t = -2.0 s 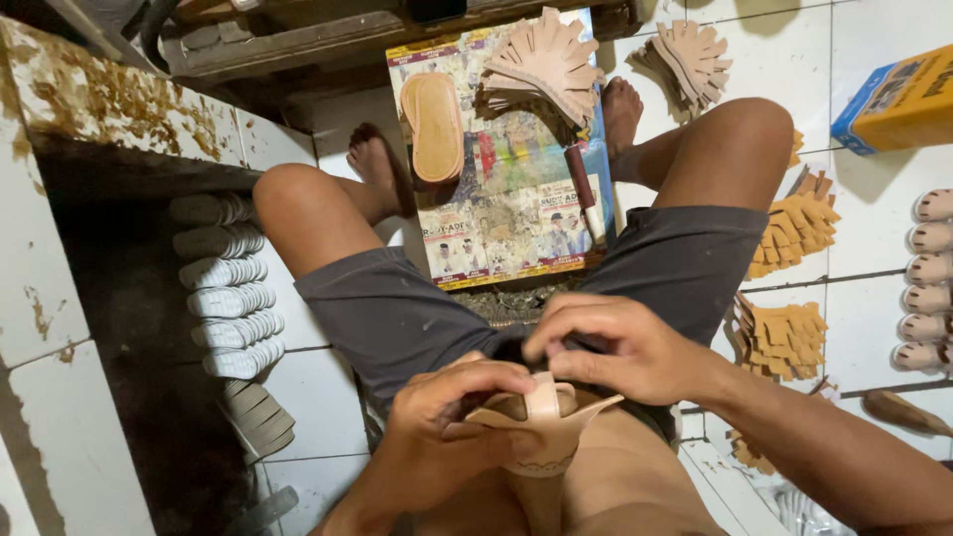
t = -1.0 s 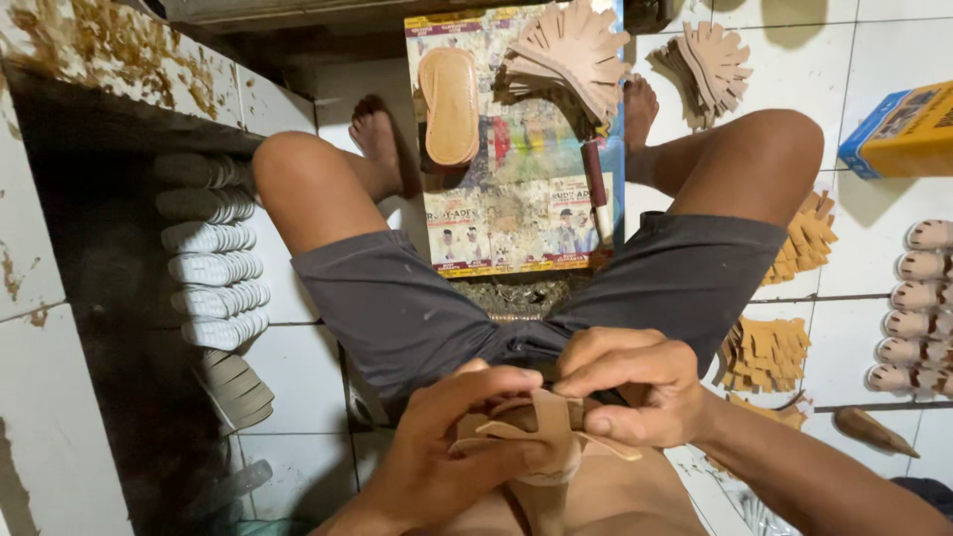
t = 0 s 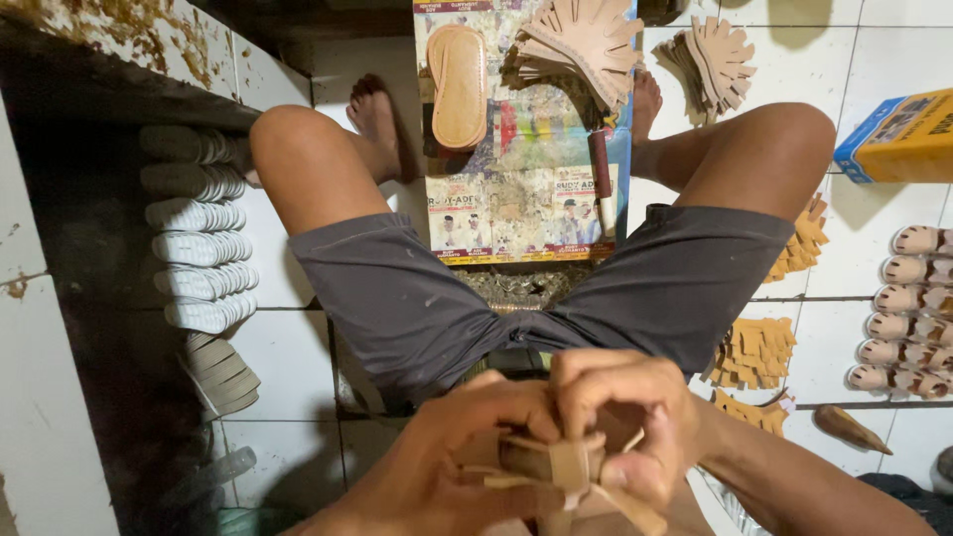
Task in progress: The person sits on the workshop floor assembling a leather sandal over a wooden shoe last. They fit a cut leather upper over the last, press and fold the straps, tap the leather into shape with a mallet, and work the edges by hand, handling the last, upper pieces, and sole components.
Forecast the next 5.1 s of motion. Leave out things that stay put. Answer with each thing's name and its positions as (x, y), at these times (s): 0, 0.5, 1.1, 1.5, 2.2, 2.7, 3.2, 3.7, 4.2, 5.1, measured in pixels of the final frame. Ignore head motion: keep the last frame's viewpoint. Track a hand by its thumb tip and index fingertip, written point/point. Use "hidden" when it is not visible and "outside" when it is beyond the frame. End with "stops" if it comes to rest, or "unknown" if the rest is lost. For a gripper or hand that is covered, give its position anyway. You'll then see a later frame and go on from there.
wooden shoe last with pink leather sandal upper: (554, 473) (519, 421) (525, 428) (550, 440) (553, 427) (586, 437) (590, 443) (599, 467) (582, 452) (560, 431)
left hand: (550, 500)/(552, 442) (487, 408)/(487, 351) (485, 413)/(489, 357) (527, 431)/(530, 367) (539, 409)/(542, 353) (573, 427)/(561, 326) (551, 377)/(555, 380) (577, 405)/(654, 365) (557, 403)/(557, 385) (535, 362)/(556, 333)
right hand: (611, 464)/(583, 429) (576, 378)/(533, 338) (542, 365)/(530, 365) (578, 385)/(470, 317) (589, 351)/(580, 361) (616, 370)/(580, 265) (624, 416)/(609, 356) (649, 472)/(623, 391) (591, 433)/(613, 284) (575, 426)/(585, 297)

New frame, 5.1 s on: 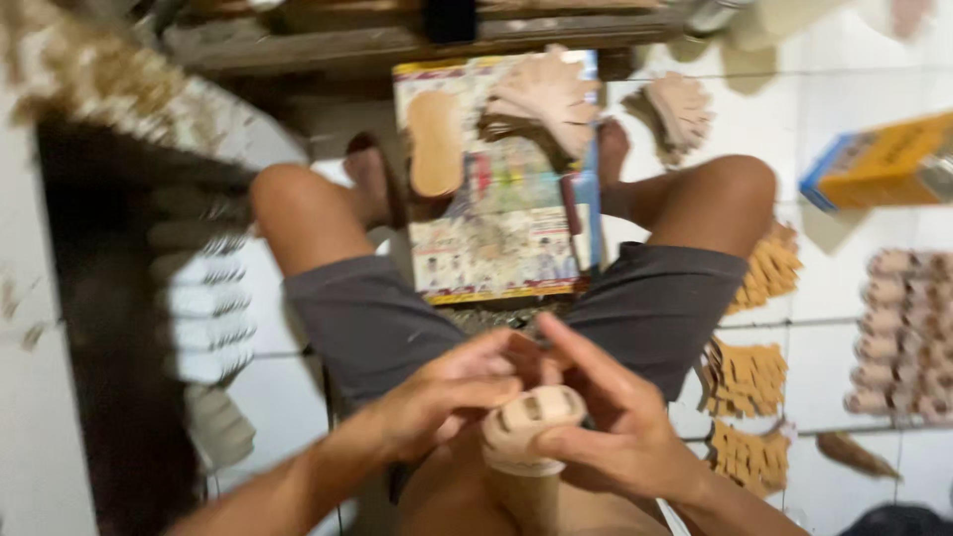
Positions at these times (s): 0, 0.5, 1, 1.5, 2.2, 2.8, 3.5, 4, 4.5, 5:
wooden shoe last with pink leather sandal upper: (527, 450) (529, 444) (495, 364) (485, 248) (471, 238) (482, 229) (507, 222) stops
Y-shaped leather heel strap: hidden hidden hidden hidden hidden (885, 188) outside (756, 289) (545, 257) (543, 281)
left hand: (508, 387)/(529, 360) (513, 419)/(517, 390) (476, 350)/(492, 296) (501, 266)/(476, 208) (491, 254)/(467, 198) (500, 252)/(474, 192) (831, 236)/(807, 246) (733, 268)/(748, 265) (532, 270)/(558, 267) (528, 302)/(544, 293)
right hand: (545, 446)/(550, 323) (539, 427)/(551, 318) (538, 361)/(559, 282) (713, 283)/(734, 270) (701, 161)/(715, 135) (927, 174)/(896, 175) outside (813, 323)/(800, 297) (633, 290)/(631, 244) (582, 297)/(604, 217)

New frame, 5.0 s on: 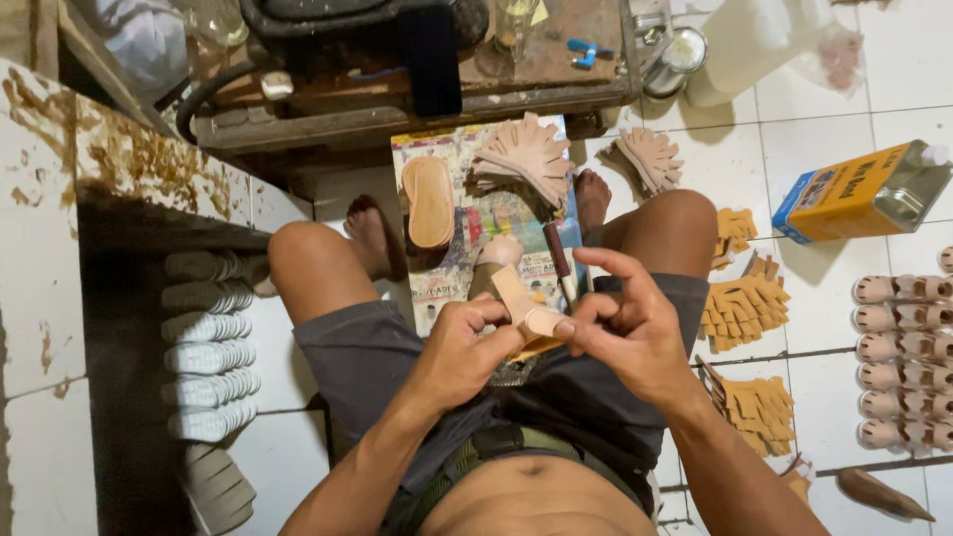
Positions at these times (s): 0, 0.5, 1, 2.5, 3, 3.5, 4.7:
wooden shoe last with pink leather sandal upper: (496, 265) (496, 265) (496, 265) (515, 237) (540, 252) (535, 266) (509, 292)
Y-shaped leather heel strap: (529, 316) (527, 323) (518, 310) (578, 276) (571, 276) (562, 286) (544, 297)
left hand: (516, 336)/(531, 327) (509, 343)/(520, 348) (517, 320)/(531, 316) (510, 230)/(509, 214) (548, 276)/(537, 232) (532, 275)/(529, 250) (511, 298)/(502, 270)
right hand: (566, 329)/(579, 255) (556, 329)/(568, 260) (555, 316)/(566, 267) (592, 313)/(600, 296) (561, 321)/(588, 266) (562, 311)/(584, 266) (539, 340)/(552, 287)

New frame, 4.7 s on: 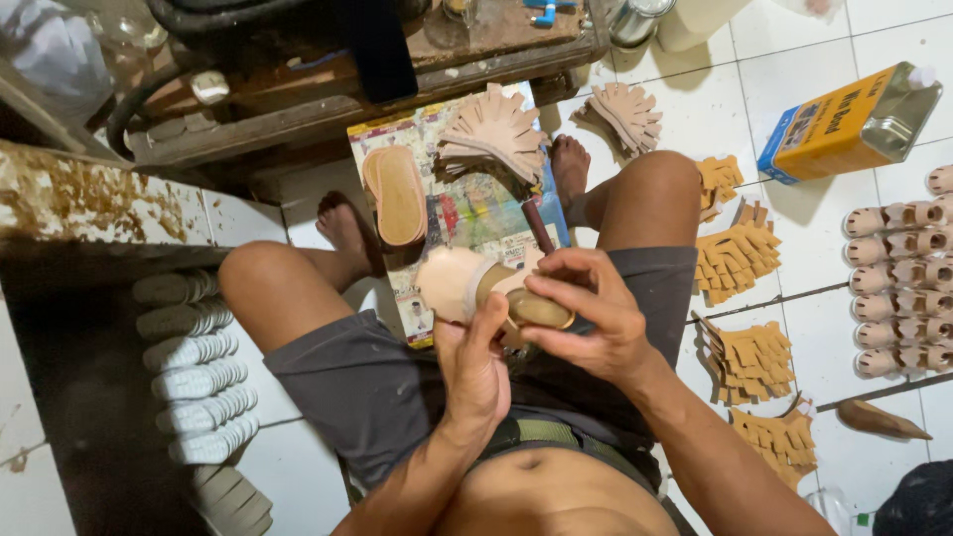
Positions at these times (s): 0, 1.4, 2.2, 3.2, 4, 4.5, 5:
wooden shoe last with pink leather sandal upper: (488, 292) (528, 214) (342, 322) (358, 318) (388, 336) (403, 344) (399, 324)
Y-shaped leather heel strap: (527, 290) (549, 250) (346, 314) (355, 309) (388, 336) (397, 352) (374, 345)
left hand: (492, 296)/(481, 265) (528, 271)/(514, 259) (349, 316)/(333, 306) (361, 309)/(352, 297) (398, 369)/(371, 343) (402, 378)/(380, 368) (392, 372)/(369, 358)
right hand: (528, 335)/(534, 280) (583, 251)/(566, 230) (354, 308)/(353, 290) (358, 298)/(364, 280) (399, 366)/(396, 306) (392, 327)/(379, 311) (414, 296)/(371, 242)

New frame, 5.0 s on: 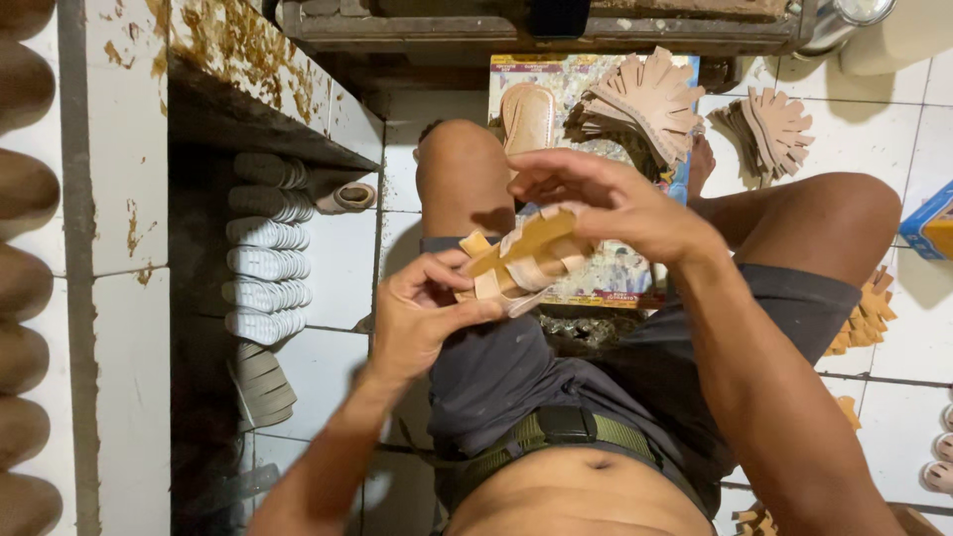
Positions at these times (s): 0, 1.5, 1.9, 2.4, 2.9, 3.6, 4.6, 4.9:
wooden shoe last with pink leather sandal upper: (524, 261) (518, 234) (499, 254) (503, 261) (525, 226) (584, 196) (511, 189) (491, 198)
Y-shaped leather heel strap: (484, 275) (487, 263) (489, 262) (495, 271) (499, 253) (580, 257) (513, 243) (493, 244)
left hand: (487, 309)/(467, 289) (488, 289)/(461, 268) (489, 282)/(462, 268) (494, 290)/(471, 280) (508, 280)/(473, 244) (572, 263)/(563, 169) (511, 202)/(506, 150) (456, 173)/(481, 143)
right hand: (553, 236)/(522, 168) (554, 252)/(545, 160) (492, 229)/(488, 212) (523, 257)/(496, 239) (578, 224)/(572, 188) (618, 248)/(603, 188) (548, 192)/(529, 145) (530, 183)/(513, 136)

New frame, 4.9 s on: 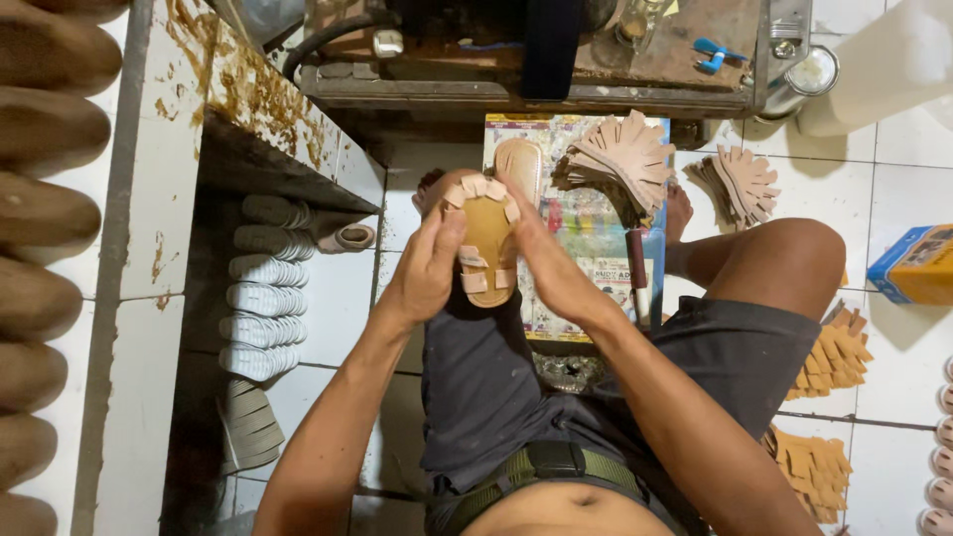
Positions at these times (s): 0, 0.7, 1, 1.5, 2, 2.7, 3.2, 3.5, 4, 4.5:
wooden shoe last with pink leather sandal upper: (484, 238) (494, 272) (496, 273) (485, 264) (457, 276) (500, 295) (497, 288) (496, 290) (497, 281) (454, 272)
Y-shaped leather heel strap: (485, 280) (485, 312) (488, 309) (494, 304) (460, 319) hidden hidden hidden hidden (463, 302)
maroon-handled metal tapping tool: (637, 268) (637, 268) (637, 268) (633, 260) (630, 255) (542, 237) (535, 237) (533, 242) (539, 234) (572, 249)
left hand: (453, 214)/(476, 189) (484, 253)/(497, 237) (499, 269)/(495, 257) (463, 276)/(476, 228) (433, 256)/(454, 222) (488, 295)/(496, 262) (493, 298)/(495, 264) (495, 303)/(498, 270) (495, 284)/(496, 252) (420, 229)/(462, 223)
right hand: (520, 225)/(505, 183) (512, 252)/(494, 221) (515, 269)/(509, 251) (558, 228)/(554, 197) (609, 248)/(617, 226) (522, 275)/(511, 251) (518, 274)/(511, 251) (514, 277)/(508, 256) (515, 268)/(510, 236) (580, 265)/(560, 241)

